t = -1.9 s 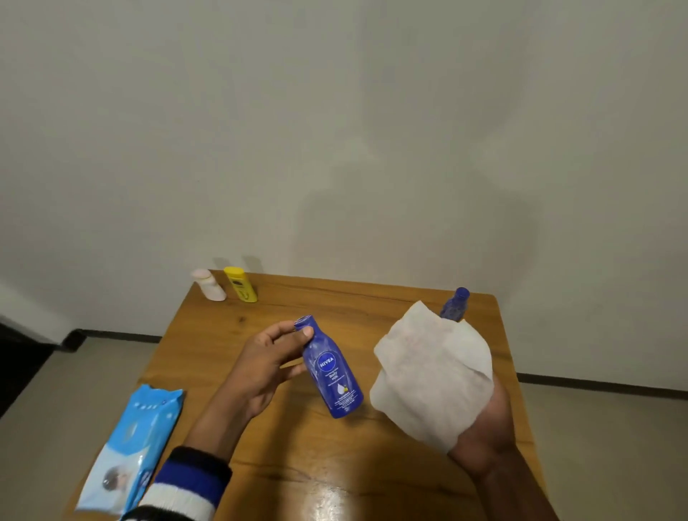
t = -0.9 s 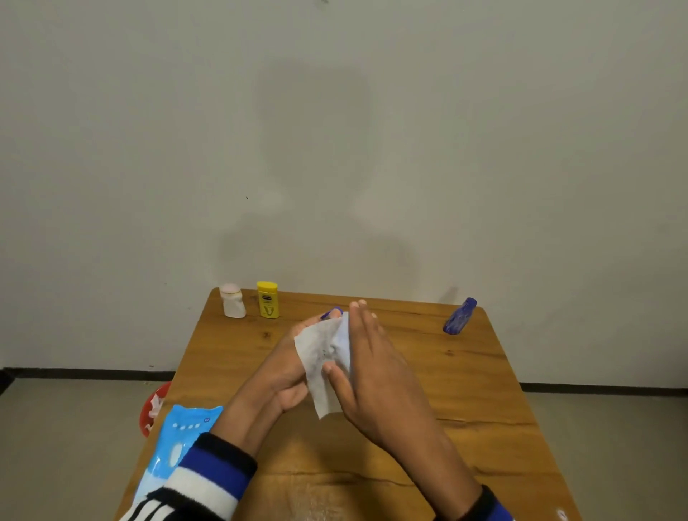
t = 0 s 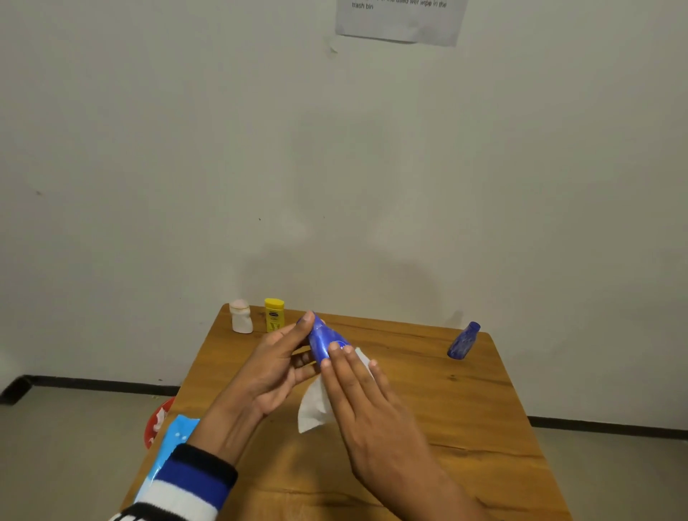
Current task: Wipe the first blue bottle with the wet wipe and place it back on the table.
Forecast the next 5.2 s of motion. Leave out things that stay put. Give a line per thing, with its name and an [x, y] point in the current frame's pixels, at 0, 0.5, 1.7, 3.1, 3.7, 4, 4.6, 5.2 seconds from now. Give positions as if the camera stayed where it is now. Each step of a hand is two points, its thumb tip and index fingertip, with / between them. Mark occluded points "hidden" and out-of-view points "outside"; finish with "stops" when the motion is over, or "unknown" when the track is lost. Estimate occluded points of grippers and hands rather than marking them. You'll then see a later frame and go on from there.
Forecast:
blue Nivea lotion bottle: [340, 364] [356, 366] [386, 396] [374, 348] [374, 330] [360, 326] [353, 303] [360, 303]
white wet wipe: [326, 397] [341, 382] [366, 371] [377, 338] [381, 306] [359, 323] [334, 336] [365, 289]
left hand: [315, 314]/[330, 326] [335, 314]/[349, 327] [360, 334]/[373, 330] [368, 356]/[402, 355] [369, 339]/[413, 351] [344, 326]/[393, 344] [345, 320]/[378, 327] [343, 300]/[389, 315]
right hand: [353, 415]/[331, 367] [336, 394]/[360, 329] [359, 350]/[387, 310] [376, 361]/[366, 311] [383, 354]/[365, 314] [371, 358]/[352, 330] [343, 369]/[322, 356] [372, 329]/[359, 301]

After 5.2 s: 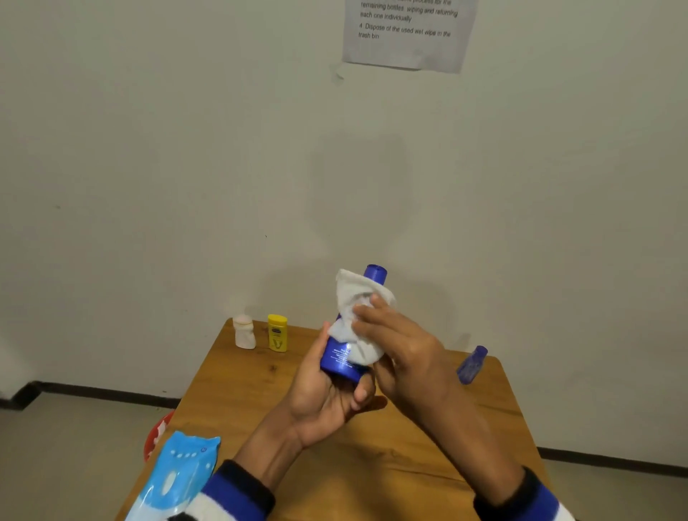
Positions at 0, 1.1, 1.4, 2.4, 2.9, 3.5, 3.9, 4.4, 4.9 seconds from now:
blue Nivea lotion bottle: [356, 328] [338, 340] [362, 361] [346, 334] [348, 339] [358, 340] [344, 325] [337, 327] [352, 329]
white wet wipe: [361, 313] [412, 342] [482, 307] [418, 364] [375, 333] [455, 300] [391, 387] [417, 326] [376, 327]
left hand: [339, 324]/[385, 341] [312, 336]/[368, 354] [343, 395]/[357, 346] [339, 391]/[348, 335] [346, 390]/[357, 334] [346, 391]/[353, 331] [339, 375]/[345, 325] [337, 350]/[325, 324] [358, 354]/[338, 323]
right hand: [367, 355]/[355, 326] [420, 343]/[431, 314] [490, 305]/[487, 288] [423, 348]/[429, 342] [384, 342]/[377, 293] [457, 292]/[460, 257] [391, 373]/[388, 348] [430, 337]/[419, 300] [358, 375]/[352, 338]

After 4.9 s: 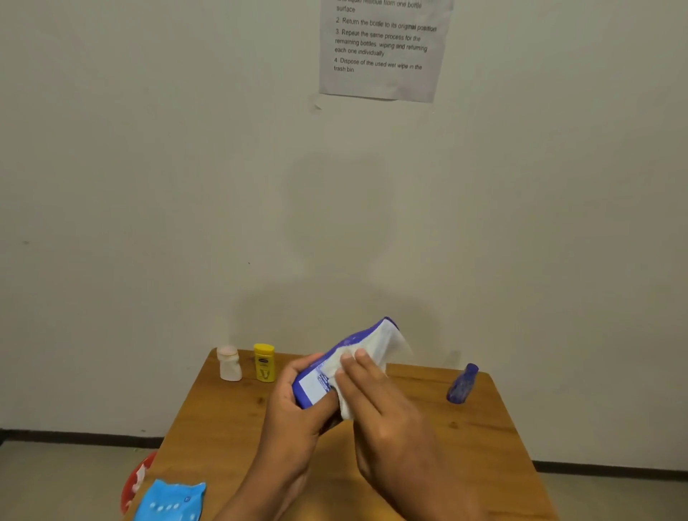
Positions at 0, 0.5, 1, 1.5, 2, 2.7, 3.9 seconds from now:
blue Nivea lotion bottle: [342, 363] [349, 370] [367, 369] [359, 360] [368, 353] [364, 359] [358, 347]
white wet wipe: [367, 360] [477, 335] [365, 391] [324, 422] [354, 390] [355, 369] [325, 390]
left hand: [349, 391]/[327, 357] [314, 372]/[325, 364] [331, 375]/[351, 369] [327, 368]/[356, 366] [385, 407]/[372, 362] [337, 358]/[370, 348] [335, 370]/[362, 357]
right hand: [350, 412]/[342, 374] [499, 331]/[496, 309] [377, 401]/[370, 381] [335, 407]/[329, 407] [343, 425]/[344, 391] [367, 370]/[361, 348] [320, 414]/[320, 381]

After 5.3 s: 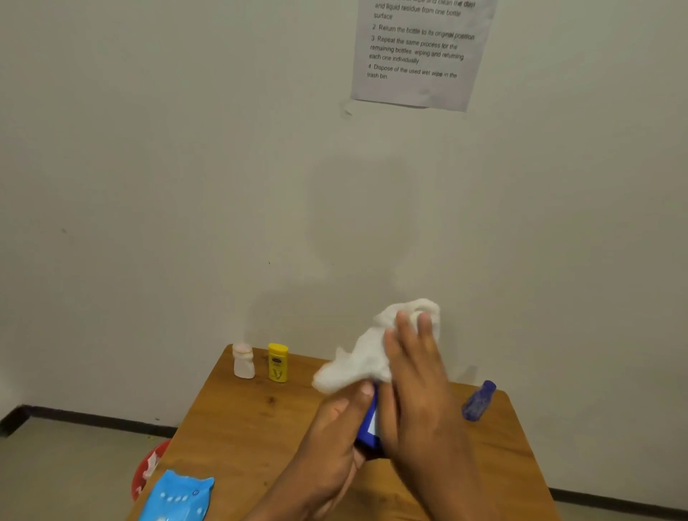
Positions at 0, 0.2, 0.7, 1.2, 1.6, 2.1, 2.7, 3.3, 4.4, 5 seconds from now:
blue Nivea lotion bottle: [385, 384] [357, 371] [350, 399] [368, 430] [318, 399] [340, 407] [354, 423] hidden [289, 421] [344, 411]
white wet wipe: [378, 347] [355, 399] [400, 400] [347, 377] [353, 419] [399, 366] [346, 385] [323, 392] [348, 407] [398, 480]
left hand: [398, 393]/[415, 376] [345, 387]/[365, 375] [369, 411]/[380, 379] [371, 437]/[385, 390] [317, 409]/[359, 377] [341, 370]/[367, 368] [373, 410]/[369, 373] [326, 402]/[345, 370] [272, 367]/[307, 367] [354, 381]/[343, 360]
right hand: [385, 373]/[391, 329] [388, 422]/[371, 401] [394, 395]/[406, 357] [358, 374]/[352, 335] [370, 417]/[359, 395] [398, 363]/[394, 348] [362, 387]/[354, 370] [341, 409]/[334, 366] [344, 402]/[337, 381] [369, 469]/[385, 455]

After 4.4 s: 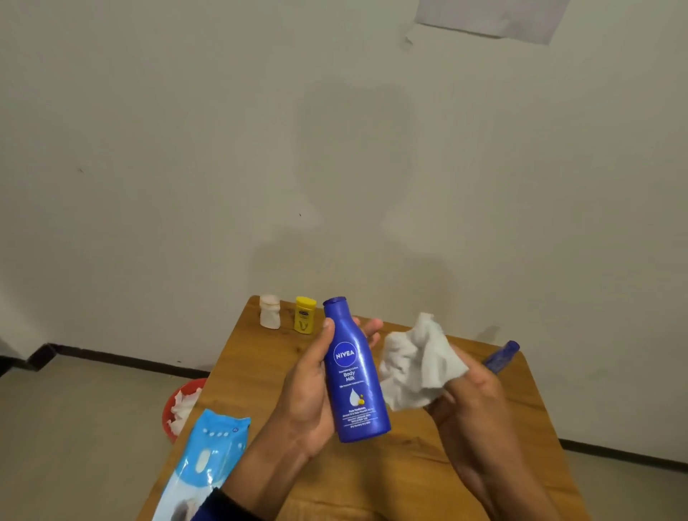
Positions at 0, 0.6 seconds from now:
blue Nivea lotion bottle: [354, 374] [408, 367]
white wet wipe: [419, 364] [473, 435]
left hand: [336, 321]/[366, 322] [422, 338]/[401, 317]
right hand: [417, 359]/[404, 338] [444, 423]/[456, 411]

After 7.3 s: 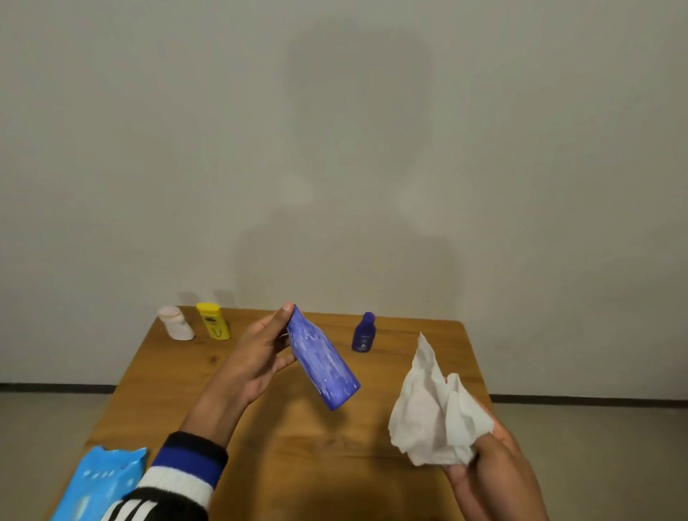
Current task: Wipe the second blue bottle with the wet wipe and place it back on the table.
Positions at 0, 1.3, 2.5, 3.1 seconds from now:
blue bottle with white smears: [321, 360] [262, 438] [263, 363] [243, 390]
white wet wipe: [435, 414] [296, 392] [237, 418] [245, 403]
left hand: [295, 308]/[307, 320] [255, 359]/[272, 370] [232, 299]/[266, 319] [220, 317]/[259, 346]
right hand: [447, 433]/[443, 402] [295, 417]/[273, 396] [221, 480]/[228, 395] [256, 520]/[226, 419]

